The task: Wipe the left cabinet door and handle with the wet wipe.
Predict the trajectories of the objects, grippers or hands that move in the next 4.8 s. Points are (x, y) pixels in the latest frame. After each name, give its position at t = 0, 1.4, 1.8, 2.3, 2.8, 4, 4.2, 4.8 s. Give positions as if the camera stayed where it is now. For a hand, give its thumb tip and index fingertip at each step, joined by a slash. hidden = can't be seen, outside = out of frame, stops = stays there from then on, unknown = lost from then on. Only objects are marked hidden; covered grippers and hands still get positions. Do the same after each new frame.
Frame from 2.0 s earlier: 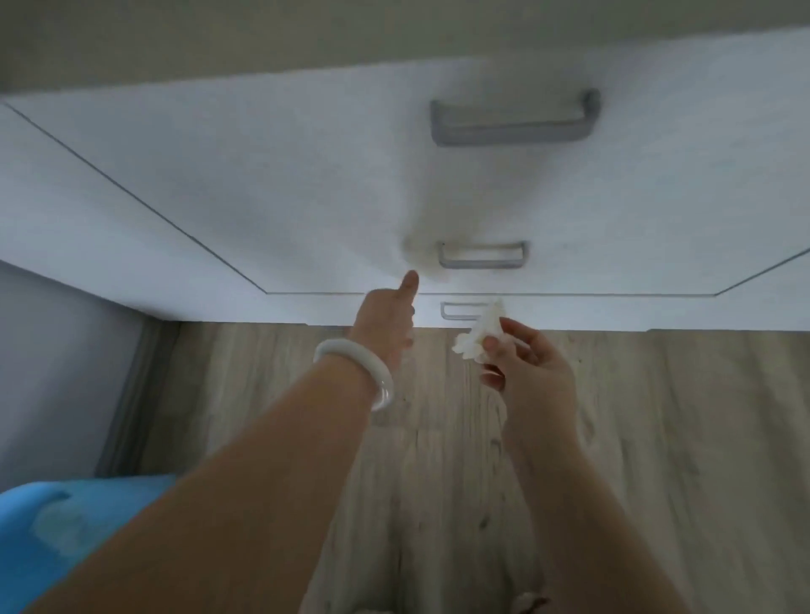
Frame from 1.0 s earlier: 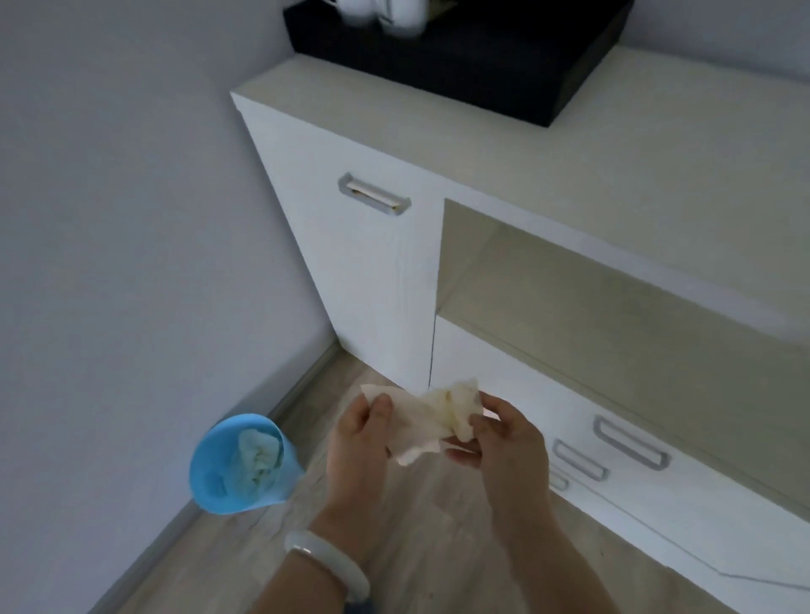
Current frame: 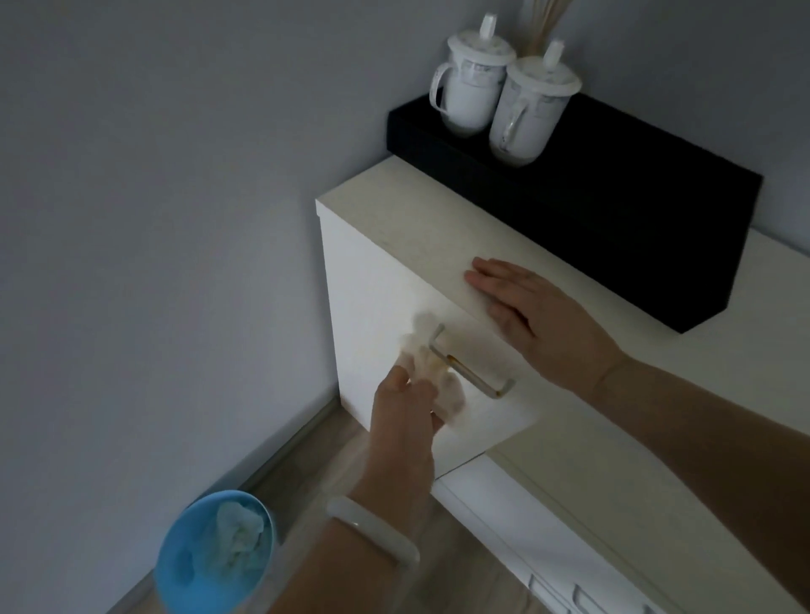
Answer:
stained white wet wipe: (433, 371) (447, 337) (447, 345) (434, 338) (431, 326) (459, 347) (481, 363) (463, 349)
left hand: (432, 395)/(446, 353) (433, 318)/(442, 343) (453, 335)/(463, 364) (439, 327)/(454, 361) (435, 331)/(442, 345) (442, 344)/(461, 363) (460, 347)/(468, 369) (433, 323)/(441, 343)

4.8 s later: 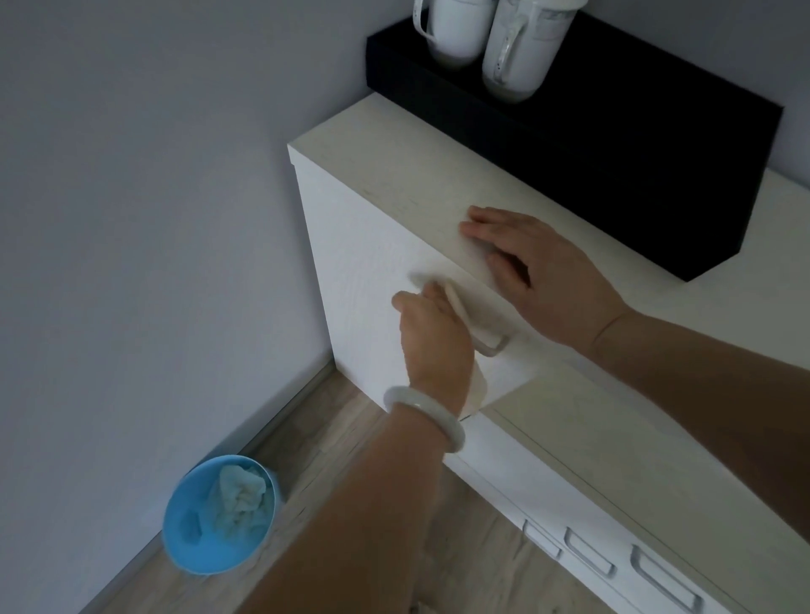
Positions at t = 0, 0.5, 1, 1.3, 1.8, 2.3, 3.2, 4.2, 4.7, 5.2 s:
stained white wet wipe: (456, 308) (499, 339) (513, 391) (491, 386) (432, 291) (426, 287) (406, 292) (455, 307) (451, 305) (483, 331)
left hand: (423, 281)/(432, 302) (481, 321)/(491, 343) (494, 344)/(500, 360) (483, 356)/(488, 365) (423, 293)/(427, 298) (420, 283)/(432, 297) (416, 277)/(423, 289) (428, 279)/(439, 304) (426, 279)/(438, 303) (468, 315)/(484, 336)

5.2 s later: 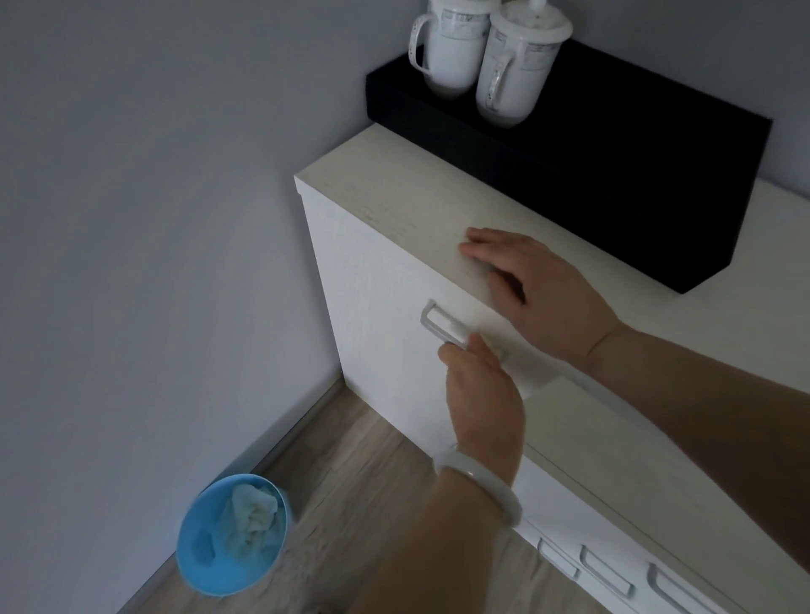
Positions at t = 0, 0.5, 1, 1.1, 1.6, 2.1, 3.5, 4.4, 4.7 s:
stained white wet wipe: (483, 346) (495, 350) (464, 339) (419, 312) (454, 331) (450, 326) (411, 314) (475, 371) (415, 314)
left hand: (469, 330)/(485, 350) (491, 343)/(497, 365) (451, 331)/(463, 357) (399, 301)/(413, 327) (465, 333)/(482, 362) (463, 334)/(487, 360) (423, 305)/(437, 350) (455, 372)/(472, 355) (408, 340)/(405, 294)

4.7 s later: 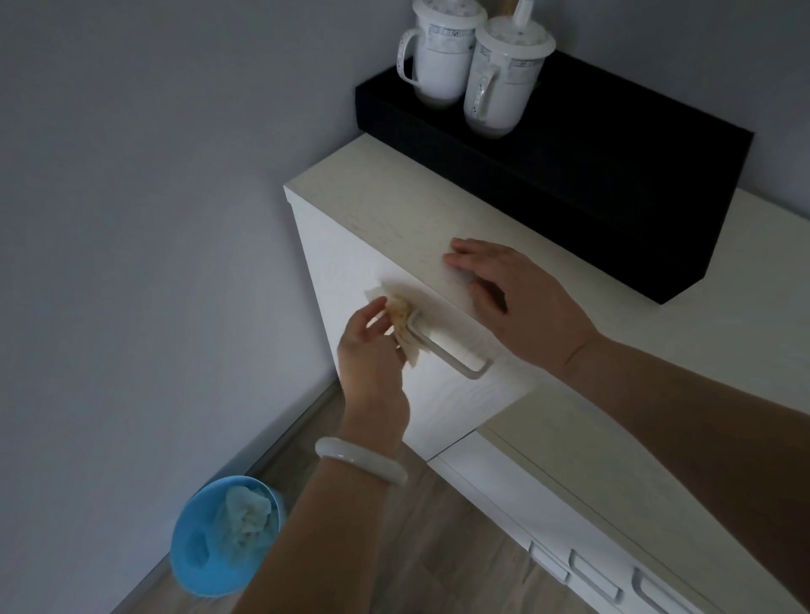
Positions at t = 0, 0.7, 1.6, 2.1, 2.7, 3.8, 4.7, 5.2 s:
stained white wet wipe: (400, 322) (425, 337) (453, 355) (455, 351) (427, 326) (423, 332) (462, 390) (510, 419)
left hand: (393, 348)/(390, 302) (421, 329)/(406, 349) (458, 360)/(439, 353) (457, 358)/(440, 360) (413, 310)/(412, 305) (413, 328)/(407, 328) (442, 352)/(445, 350) (489, 375)/(501, 375)

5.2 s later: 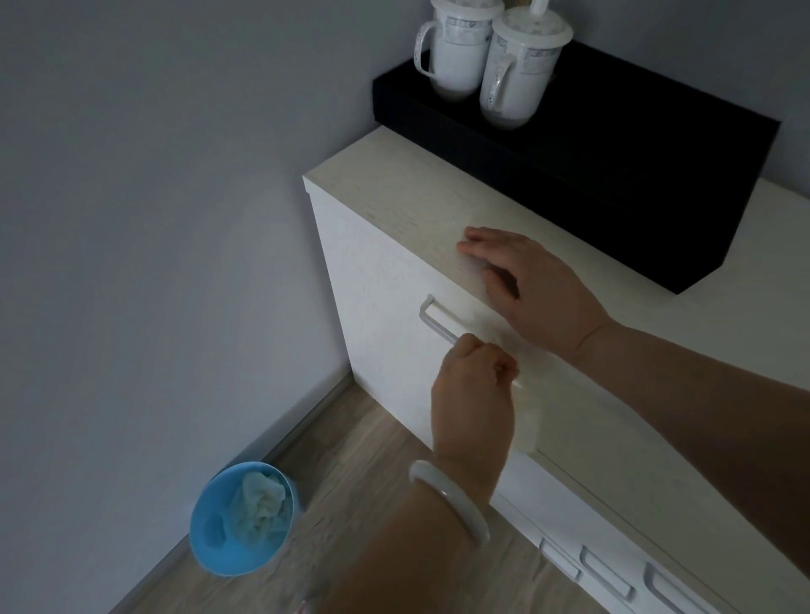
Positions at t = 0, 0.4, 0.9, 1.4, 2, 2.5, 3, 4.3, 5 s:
stained white wet wipe: (521, 405) (514, 373) (491, 383) (481, 369) (427, 336) (414, 318) (420, 323) (437, 324) (479, 349)
left hand: (501, 361)/(513, 362) (496, 353)/(501, 355) (469, 384)/(464, 357) (473, 371)/(467, 352) (426, 336)/(423, 324) (424, 306)/(415, 308) (422, 311)/(416, 319) (415, 312)/(428, 308) (458, 366)/(475, 365)

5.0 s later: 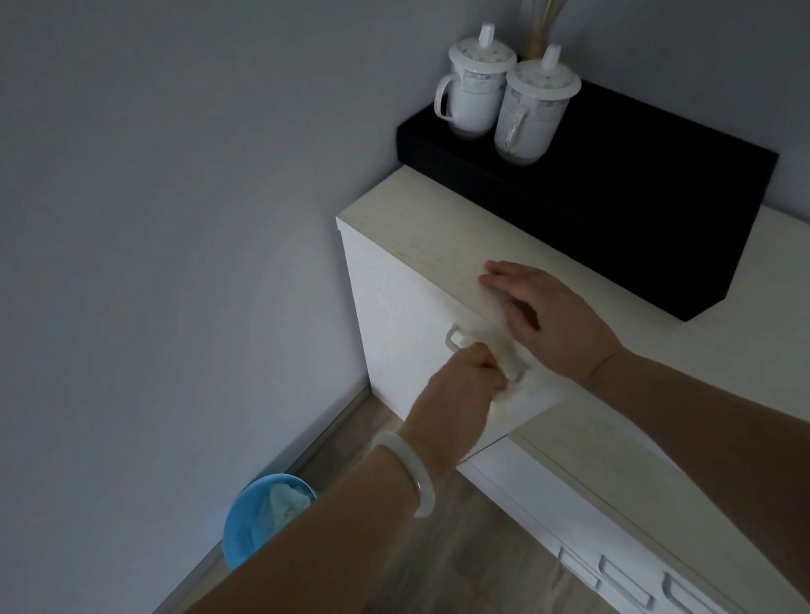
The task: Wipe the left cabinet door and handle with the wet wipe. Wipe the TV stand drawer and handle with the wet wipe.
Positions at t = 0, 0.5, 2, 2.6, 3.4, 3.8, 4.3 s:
stained white wet wipe: (501, 375) (382, 486) hidden hidden hidden hidden hidden
left hand: (482, 390)/(497, 390) (379, 444)/(377, 431) unknown
right hand: (508, 303)/(484, 277) (453, 379)/(442, 343) unknown

